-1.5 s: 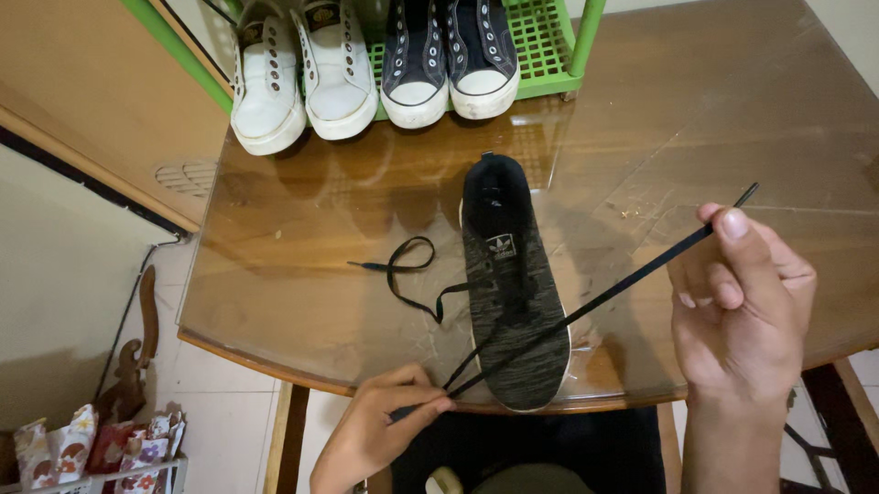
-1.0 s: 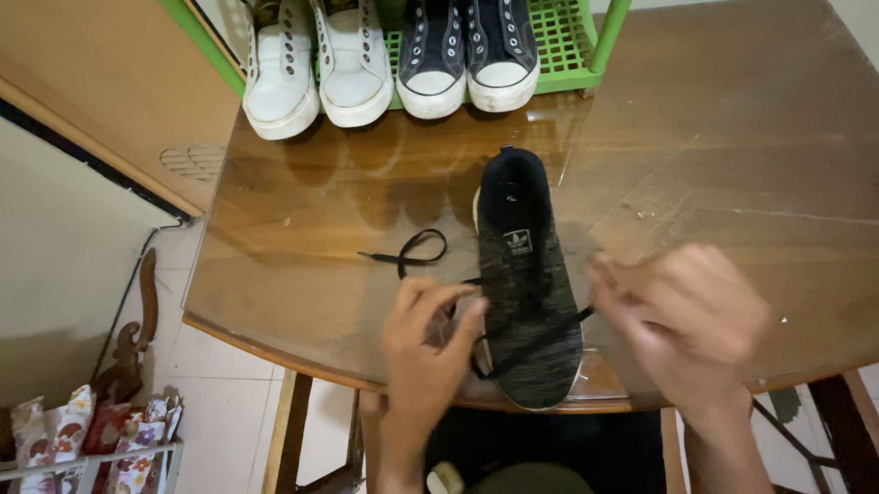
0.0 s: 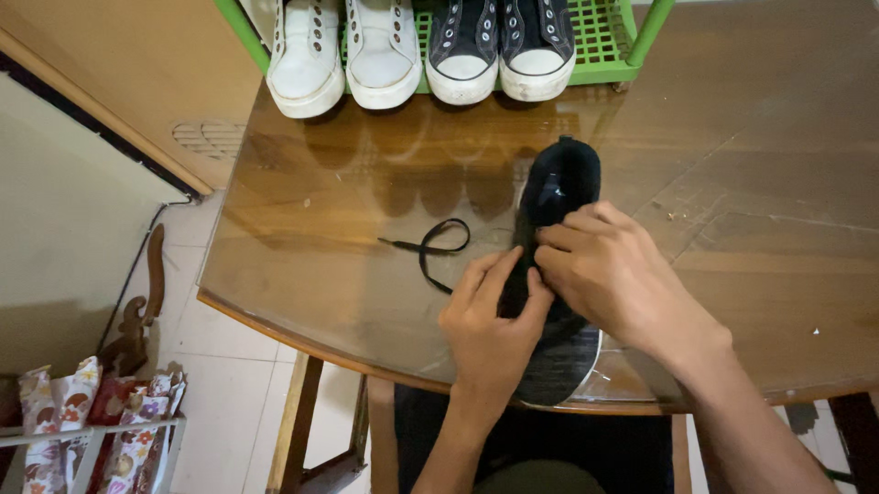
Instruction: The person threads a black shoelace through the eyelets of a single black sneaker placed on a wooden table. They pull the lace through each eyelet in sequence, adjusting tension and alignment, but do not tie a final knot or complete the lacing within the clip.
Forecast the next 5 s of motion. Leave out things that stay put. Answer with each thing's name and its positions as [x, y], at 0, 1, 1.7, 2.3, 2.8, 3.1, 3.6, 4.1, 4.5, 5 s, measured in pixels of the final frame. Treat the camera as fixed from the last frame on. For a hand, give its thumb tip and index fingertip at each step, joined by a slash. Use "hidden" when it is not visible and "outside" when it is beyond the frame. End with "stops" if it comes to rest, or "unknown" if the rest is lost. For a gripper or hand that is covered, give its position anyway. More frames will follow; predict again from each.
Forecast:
black shoelace: [522, 281] [523, 267] [528, 272] [529, 272] [536, 281] [556, 287] [562, 285] [576, 276] stops
left hand: [536, 272]/[515, 247] [533, 254]/[523, 253] [512, 236]/[514, 236] [528, 248]/[524, 243] [526, 241]/[528, 233] [529, 245]/[530, 235] [514, 244]/[517, 235] [504, 247]/[509, 236] [501, 249]/[506, 238] [506, 257]/[510, 245]
right hand: [547, 274]/[552, 268] [549, 264]/[553, 251] [556, 275]/[558, 251] [554, 268]/[561, 254] [576, 269]/[585, 281] [627, 282]/[618, 296] [734, 335]/[716, 364] [852, 317]/[821, 351] outside/[838, 254] [862, 212]/[824, 261]

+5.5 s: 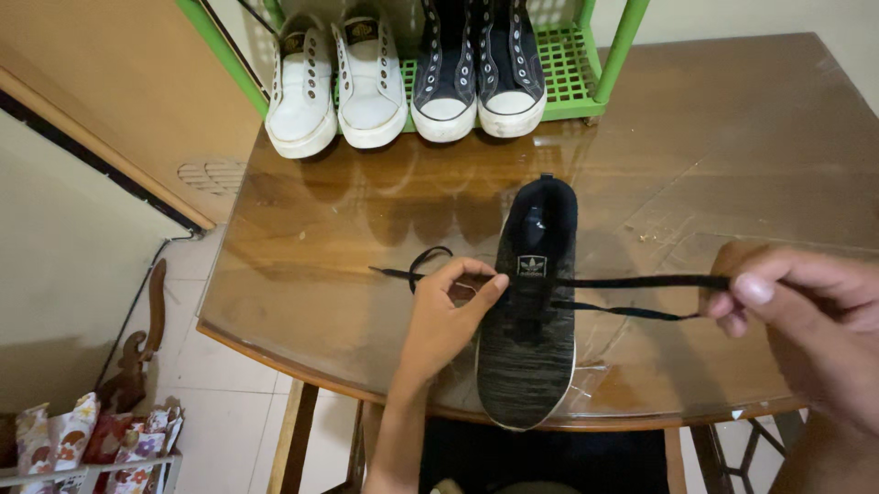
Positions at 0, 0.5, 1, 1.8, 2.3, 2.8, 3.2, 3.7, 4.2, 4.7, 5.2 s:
black shoelace: [552, 291] [526, 287] [490, 270] [508, 277] [514, 272] [488, 264] [464, 262] [491, 278] [484, 276] [477, 277] [471, 292]
left hand: [501, 279]/[497, 279] [481, 257]/[475, 251] [355, 251]/[348, 246] [504, 264]/[493, 259] [496, 256]/[481, 252] [459, 247]/[444, 244] [386, 238]/[372, 230] [516, 280]/[506, 274] [480, 273]/[470, 279] [467, 285]/[454, 270] [494, 315]/[493, 298]
right hand: [751, 293]/[730, 301] [624, 305]/[607, 311] [542, 292]/[547, 290] [549, 297]/[556, 290] [550, 276]/[556, 276] [542, 290]/[552, 290] [533, 287]/[544, 287] [560, 267]/[551, 287] [566, 266]/[546, 256] [581, 280]/[554, 252] [576, 279]/[548, 254]

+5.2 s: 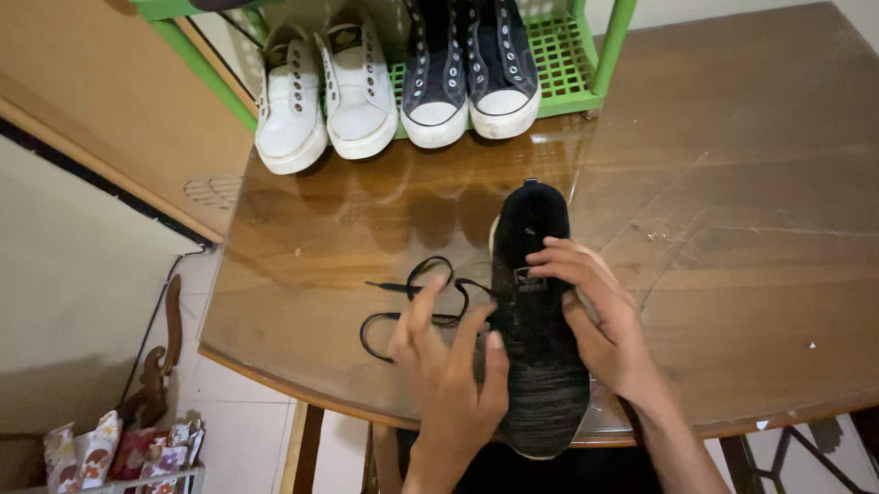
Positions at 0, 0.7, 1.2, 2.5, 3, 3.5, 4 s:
black shoelace: [460, 316] [465, 335] [463, 346] [550, 339] [576, 343] [564, 346] [528, 342]
left hand: [485, 340]/[483, 321] [494, 383]/[484, 384] [498, 424]/[493, 418] [531, 345]/[530, 329] [533, 350]/[539, 322] [526, 379]/[506, 367] [502, 366]/[479, 336]
right hand: [570, 298]/[538, 274] [507, 362]/[507, 324] [511, 347]/[508, 325] [705, 333]/[690, 356] [738, 311]/[708, 327] [694, 322]/[741, 346] [572, 355]/[580, 326]

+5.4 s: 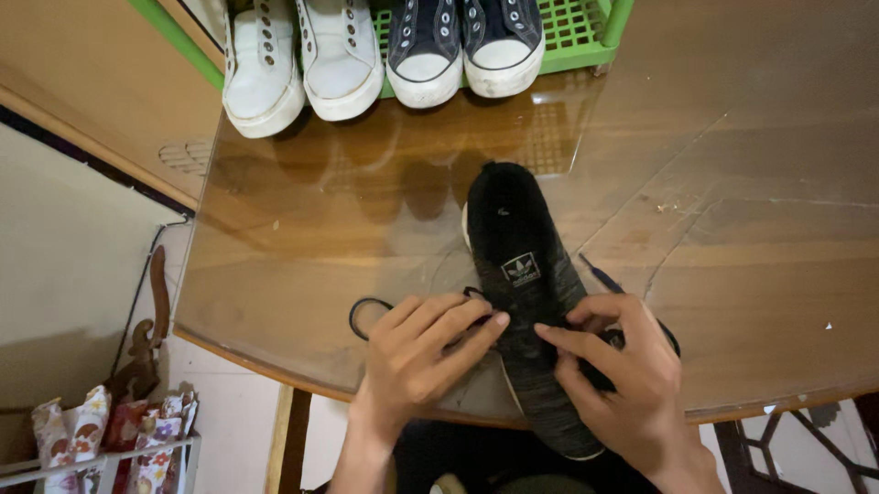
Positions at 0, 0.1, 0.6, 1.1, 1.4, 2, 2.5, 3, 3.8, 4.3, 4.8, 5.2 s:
black shoelace: [519, 322] [519, 321] [515, 325] [529, 324] [542, 328] [570, 322] [587, 310] [590, 273] [584, 295] [572, 308] [592, 300] [582, 307]
left hand: [481, 338]/[501, 314] [482, 333]/[498, 311] [488, 333]/[478, 316] [479, 331]/[497, 313] [513, 337]/[527, 308] [540, 347]/[543, 331] [566, 336]/[568, 315] [583, 292]/[580, 273] [575, 334]/[580, 299] [536, 338]/[543, 314] [597, 320]/[592, 306] [601, 331]/[577, 317]
right hand: [561, 347]/[547, 321] [561, 348]/[550, 321] [542, 364]/[551, 337] [542, 398]/[550, 378] [581, 380]/[588, 355] [636, 323]/[632, 291] [646, 305]/[639, 286] [621, 304]/[627, 282] [593, 294]/[582, 282] [639, 276]/[620, 273] [613, 300]/[604, 284] [576, 337]/[588, 335]

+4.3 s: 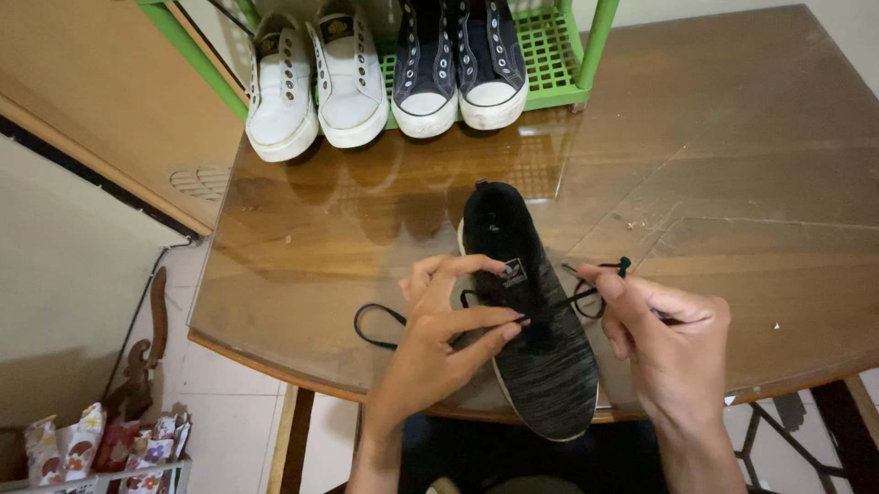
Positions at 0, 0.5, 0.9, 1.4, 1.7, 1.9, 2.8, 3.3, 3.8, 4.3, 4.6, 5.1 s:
black shoelace: [549, 310] [565, 302] [557, 307] [541, 317] [528, 310] [515, 307] [481, 311] [458, 308] [417, 318] [392, 298] [390, 286] [422, 263]
left hand: [519, 336]/[524, 315] [569, 315]/[564, 303] [571, 324]/[552, 314] [534, 324]/[528, 319] [521, 304]/[523, 300] [504, 288]/[511, 280] [467, 249]/[478, 245] [426, 219]/[441, 215] [255, 189]/[272, 165] outside outside outside
right hand: [606, 282]/[591, 281] [585, 303]/[577, 290] [554, 337]/[565, 336] [541, 345]/[545, 332] [530, 346]/[535, 328] [515, 343]/[523, 327] [490, 357]/[498, 343] [486, 374]/[491, 362] [495, 373]/[498, 358] [514, 305]/[508, 292] [549, 237]/[548, 227] [572, 224]/[568, 207]

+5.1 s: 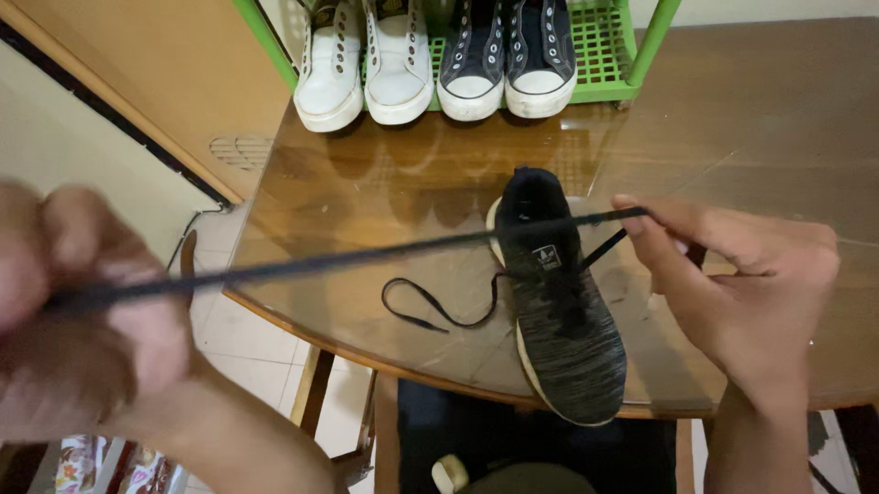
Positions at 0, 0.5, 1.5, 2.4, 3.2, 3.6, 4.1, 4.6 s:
black knit sneaker: [556, 295] [556, 295] [568, 310] [562, 308] [553, 313] [555, 311] [554, 307] [568, 298]
black shoelace: [494, 235] [515, 321] [531, 326] [546, 305] [554, 311] [562, 285] [568, 280] [545, 297]
left hand: [81, 273]/[101, 227] [234, 302]/[233, 265] [567, 301]/[559, 301] [563, 290]/[554, 287] [555, 297]/[550, 295] [549, 297]/[542, 292] [538, 302]/[536, 309] [458, 346]/[453, 334]
right hand: [640, 214]/[637, 196] [608, 334]/[591, 307] [595, 281]/[591, 280] [609, 265]/[603, 264] [589, 287]/[587, 299] [593, 264]/[597, 271] [637, 236]/[637, 244] [684, 239]/[673, 255]

